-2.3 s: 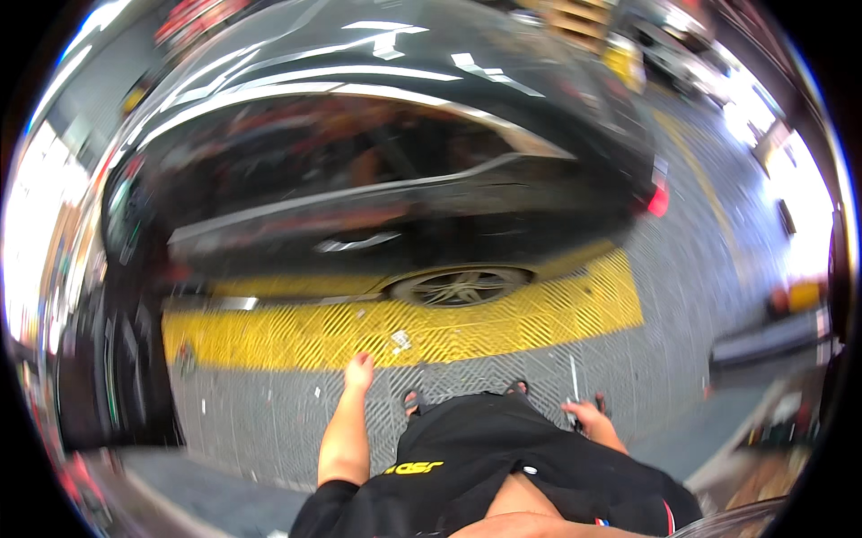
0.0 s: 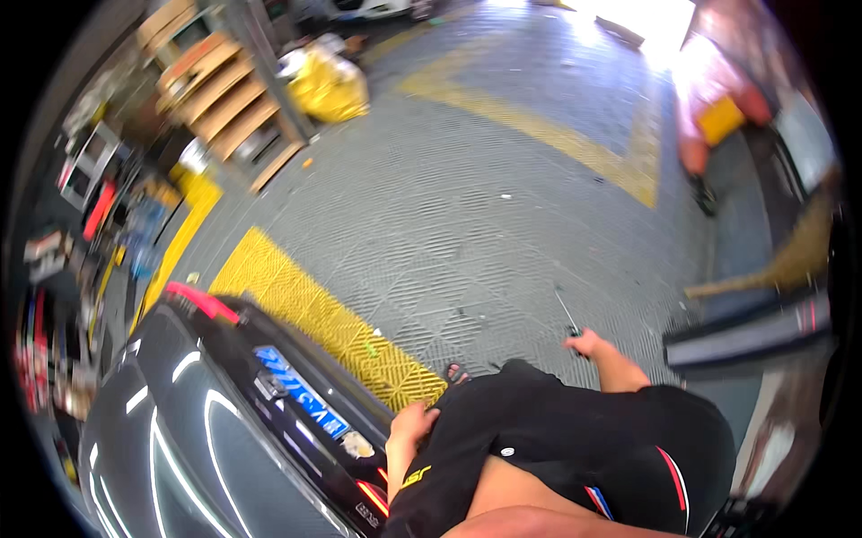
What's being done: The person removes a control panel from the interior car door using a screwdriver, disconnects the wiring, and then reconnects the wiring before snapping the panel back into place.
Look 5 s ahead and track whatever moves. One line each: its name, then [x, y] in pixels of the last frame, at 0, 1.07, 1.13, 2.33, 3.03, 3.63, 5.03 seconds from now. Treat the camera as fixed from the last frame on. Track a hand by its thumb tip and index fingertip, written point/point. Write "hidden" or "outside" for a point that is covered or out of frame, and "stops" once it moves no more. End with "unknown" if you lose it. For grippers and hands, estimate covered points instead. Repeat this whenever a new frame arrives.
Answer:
screwdriver with dark green handle: [572, 327] [295, 143] [290, 148] [185, 167] [220, 161] [298, 102] [393, 26]
left hand: [433, 401]/[423, 392] [272, 274]/[274, 277] [261, 267]/[263, 272] [181, 167]/[190, 166] [236, 145]/[234, 151] [298, 102]/[296, 108] [394, 24]/[393, 29]
right hand: [569, 343]/[581, 336] [289, 153]/[300, 152] [285, 158]/[297, 156] [180, 173]/[186, 163] [242, 119]/[248, 123] [335, 107]/[342, 112] outside

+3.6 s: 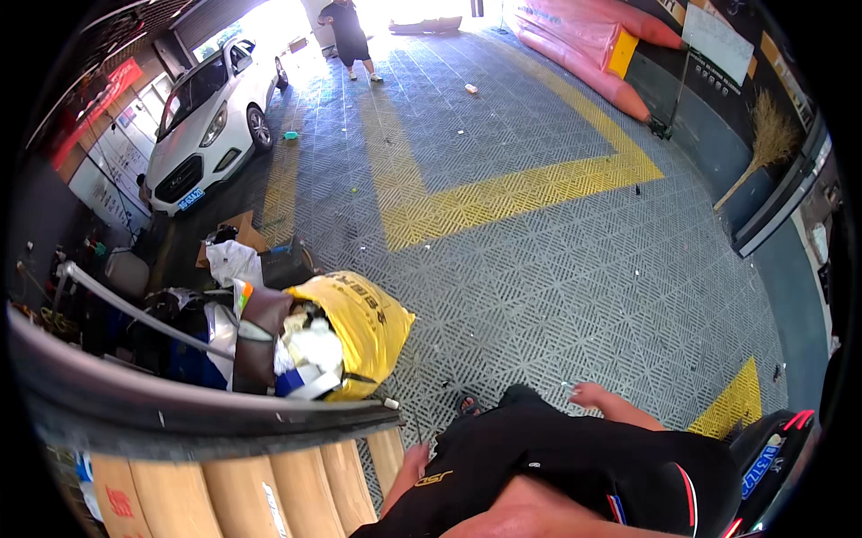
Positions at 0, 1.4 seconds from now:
screwdriver with dark green handle: [420, 441] [365, 187]
left hand: [432, 443]/[427, 449] [364, 182]/[370, 191]
right hand: [569, 401]/[573, 395] [401, 50]/[409, 34]

